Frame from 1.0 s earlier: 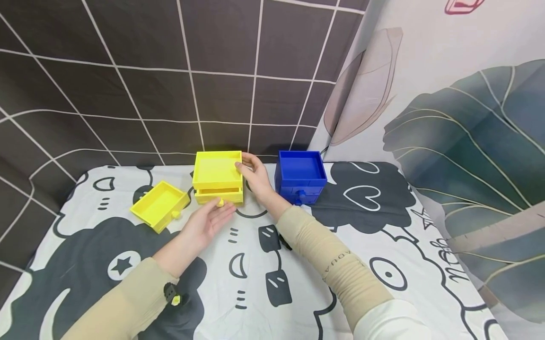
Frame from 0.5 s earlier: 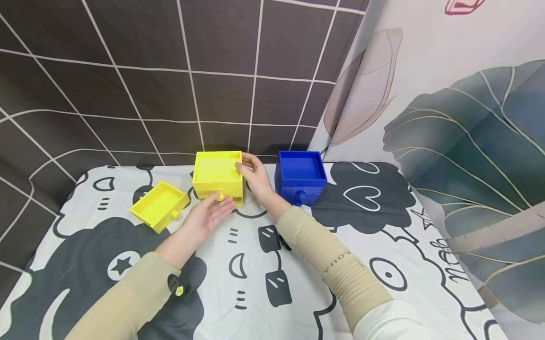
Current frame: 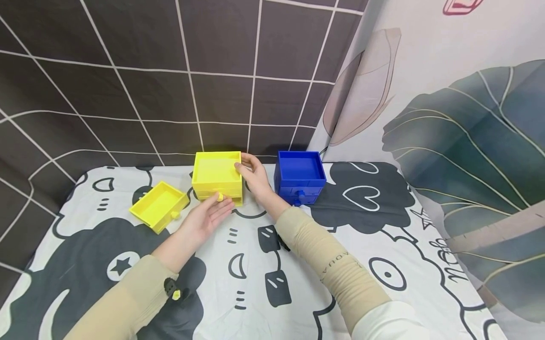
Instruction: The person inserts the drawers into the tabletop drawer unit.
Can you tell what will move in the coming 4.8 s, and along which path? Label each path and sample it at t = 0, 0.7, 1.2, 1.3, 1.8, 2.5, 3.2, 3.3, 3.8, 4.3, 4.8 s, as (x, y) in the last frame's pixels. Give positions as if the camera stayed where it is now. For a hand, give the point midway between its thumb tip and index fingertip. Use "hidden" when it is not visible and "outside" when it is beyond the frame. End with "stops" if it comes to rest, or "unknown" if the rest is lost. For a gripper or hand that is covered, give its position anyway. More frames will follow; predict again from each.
yellow plastic drawer: (159, 206) (159, 206) (159, 206) (159, 206) (158, 203) (155, 203) (158, 216) (162, 219) (185, 226) (203, 226) (216, 221)
left hand: (225, 194) (207, 209) (194, 219) (191, 219) (173, 214) (167, 212) (168, 226) (172, 230) (195, 240) (211, 245) (223, 240)

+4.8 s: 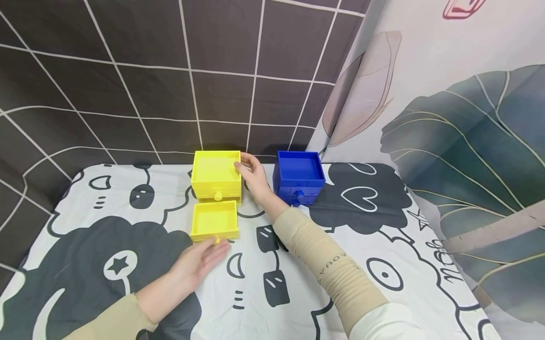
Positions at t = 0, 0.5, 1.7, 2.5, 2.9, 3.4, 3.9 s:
yellow plastic drawer: (215, 220) (218, 216) (218, 211) (219, 205) (219, 203) stops
left hand: (222, 240) (224, 233) (224, 225) (226, 214) (226, 209) (225, 205) (225, 202)

